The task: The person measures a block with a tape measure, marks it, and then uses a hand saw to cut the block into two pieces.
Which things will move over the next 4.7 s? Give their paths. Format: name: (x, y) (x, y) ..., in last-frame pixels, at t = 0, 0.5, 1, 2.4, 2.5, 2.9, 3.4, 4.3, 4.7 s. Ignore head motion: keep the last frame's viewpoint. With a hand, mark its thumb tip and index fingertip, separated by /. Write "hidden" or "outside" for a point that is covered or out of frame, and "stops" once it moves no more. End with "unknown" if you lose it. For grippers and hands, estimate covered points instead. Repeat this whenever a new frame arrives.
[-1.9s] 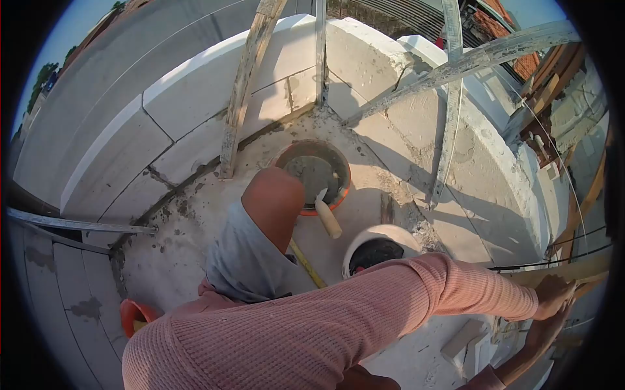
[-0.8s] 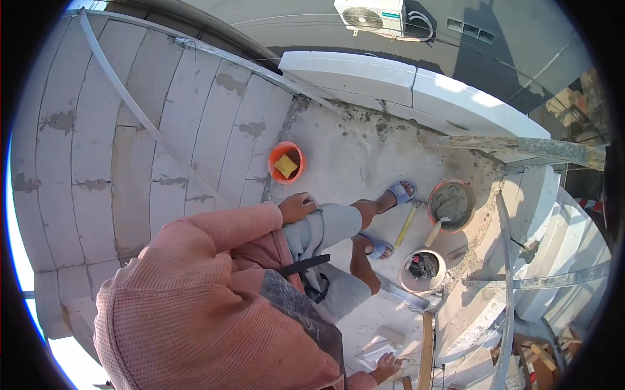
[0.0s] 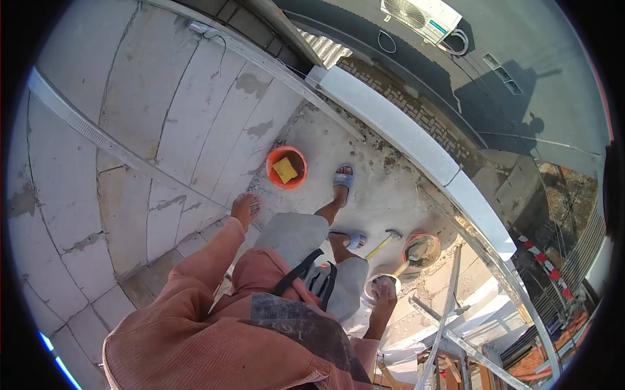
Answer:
thin white string line: hidden (364, 96) (275, 46) (275, 56) (271, 59) (265, 51) (268, 68) (285, 59) (282, 61)
left hand: (253, 193)/(256, 194) (258, 100)/(262, 101) (270, 71)/(276, 72) (259, 60)/(265, 61) (254, 62)/(259, 62) (246, 61)/(246, 58) (255, 73)/(258, 75) (254, 58)/(262, 57) (261, 53)/(270, 50)
right hand: (386, 283)/(383, 279) (367, 98)/(366, 94) (270, 44)/(271, 45) (282, 53)/(279, 51) (279, 51)/(278, 51) (281, 53)/(283, 55) (283, 58)/(286, 58) (302, 62)/(302, 62) (296, 64)/(297, 62)

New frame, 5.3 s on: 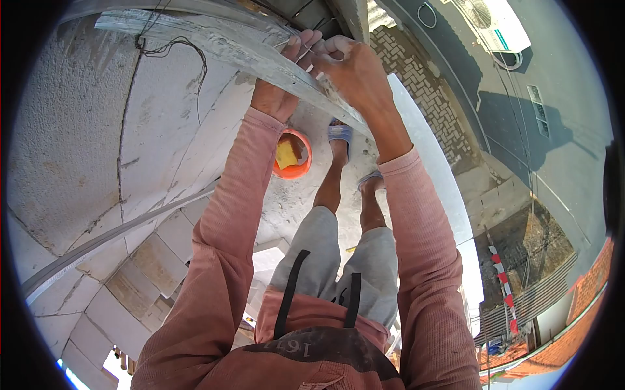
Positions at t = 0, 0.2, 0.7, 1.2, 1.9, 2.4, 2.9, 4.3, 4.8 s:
thin white string line: (309, 51) (318, 56) (307, 43) (287, 24) (278, 18) (275, 22) (291, 32) (352, 92) (400, 165)
left hand: (292, 41)/(308, 34) (290, 47)/(306, 36) (294, 55)/(285, 44) (279, 60)/(276, 43) (283, 68)/(279, 45) (283, 69)/(281, 45) (289, 65)/(301, 55) (315, 51)/(327, 43) (318, 46)/(327, 44)
right hand: (318, 61)/(325, 59) (330, 54)/(330, 49) (339, 51)/(340, 40) (301, 8)/outside (275, 15)/(275, 8) (280, 16)/(274, 7) outside (387, 111)/(386, 103) (443, 252)/(440, 243)

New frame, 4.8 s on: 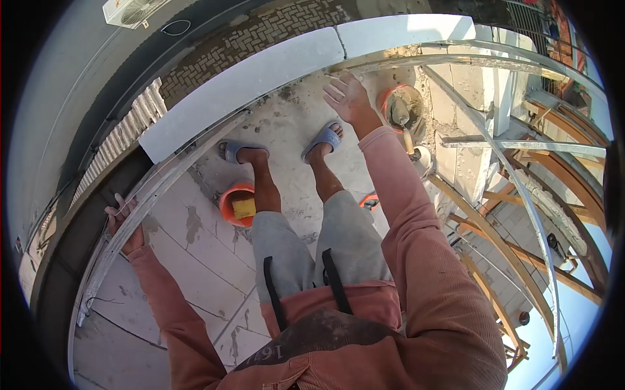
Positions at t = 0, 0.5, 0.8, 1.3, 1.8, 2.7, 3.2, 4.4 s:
thin white string line: (229, 122) (256, 102) (294, 87) (459, 44) (466, 41) (510, 51) (511, 53) (487, 177)
left hand: (110, 217)/(109, 211) (110, 216)/(107, 208) (111, 221)/(111, 210) (480, 39)/(454, 27) (471, 33)/(459, 34) (513, 35)/(508, 36) (507, 22)/(501, 23) (516, 101)/(511, 97)
right hand: (345, 72)/(340, 72) (366, 64)/(359, 59) (414, 58)/(406, 52) (461, 58)/(451, 53) (480, 61)/(468, 52) (509, 63)/(505, 59) (517, 74)/(516, 69) (467, 219)/(462, 218)

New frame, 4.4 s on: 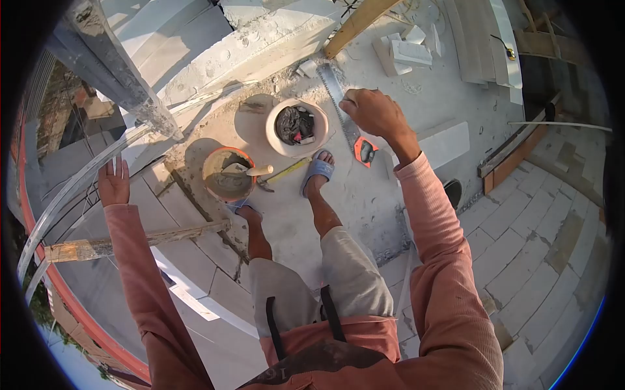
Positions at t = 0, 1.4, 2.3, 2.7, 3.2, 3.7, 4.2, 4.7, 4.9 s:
thin white string line: (229, 86) (275, 34) (308, 0) (275, 11) outside (206, 69) (197, 81) (389, 71) (399, 43)
left hand: (100, 162)/(105, 153) (91, 162)/(98, 156) (91, 158)/(98, 145) (119, 183)/(133, 169) (189, 277)/(193, 270) (138, 289)/(136, 286) (134, 278)/(136, 275) (134, 278)/(133, 275) (151, 286)/(143, 284)
right hand: (343, 103)/(348, 105) (370, 4)/outside (422, 2)/outside (440, 9)/(437, 14) (435, 11)/(428, 11) (432, 15)/(430, 19) (429, 18)/(436, 25) (418, 22)/(415, 23) (402, 19)/(397, 20)

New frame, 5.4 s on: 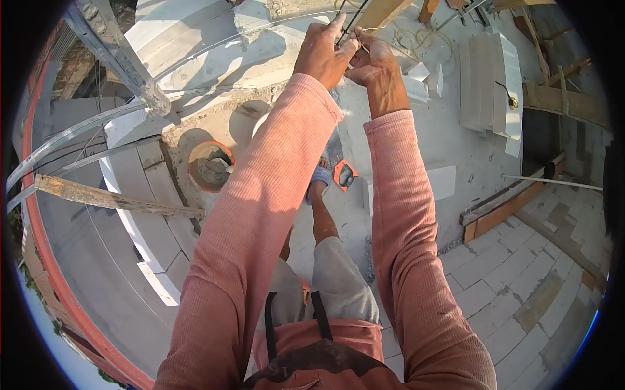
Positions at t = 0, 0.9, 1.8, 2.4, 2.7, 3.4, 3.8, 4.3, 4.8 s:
thin white string line: (352, 35) outside outside outside (409, 11) (385, 25) stops
left hand: (353, 44)/(340, 19) outside outside outside outside (355, 24)/(349, 12) (320, 263)/(317, 252) (183, 366)/(192, 365) outside
right hand: (361, 30)/(354, 29) (412, 28)/(403, 27) outside outside outside (375, 145)/(370, 148) (323, 263)/(324, 245) (324, 299)/(319, 268) (338, 276)/(321, 257)

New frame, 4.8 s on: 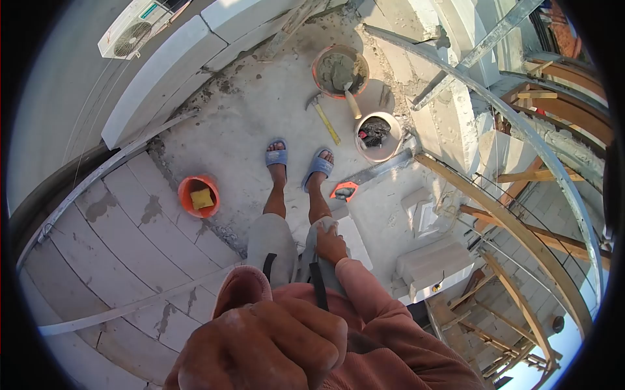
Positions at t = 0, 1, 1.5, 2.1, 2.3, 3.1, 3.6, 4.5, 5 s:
short white rectangular concrete block: (411, 208) (411, 208) (411, 208) (411, 208) (411, 208) (411, 208) (411, 208) (424, 214) (316, 253)
narrow white block offcut: (425, 216) (425, 216) (425, 216) (425, 216) (425, 216) (425, 216) (420, 234) stops
left hand: outside (313, 253)/(286, 241) (279, 253)/(260, 238) (267, 248)/(252, 224) (286, 252)/(275, 222) (336, 228)/(337, 194) (359, 253)/(357, 225) (372, 244)/(359, 228) (273, 225)/(276, 210)
right hand: (315, 247)/(322, 222) (333, 226)/(335, 205) (317, 229)/(319, 215) (308, 243)/(315, 231) (328, 236)/(334, 234) (424, 222)/(435, 218) (418, 231)/(423, 239) (436, 228)/(426, 219) (351, 267)/(328, 238)

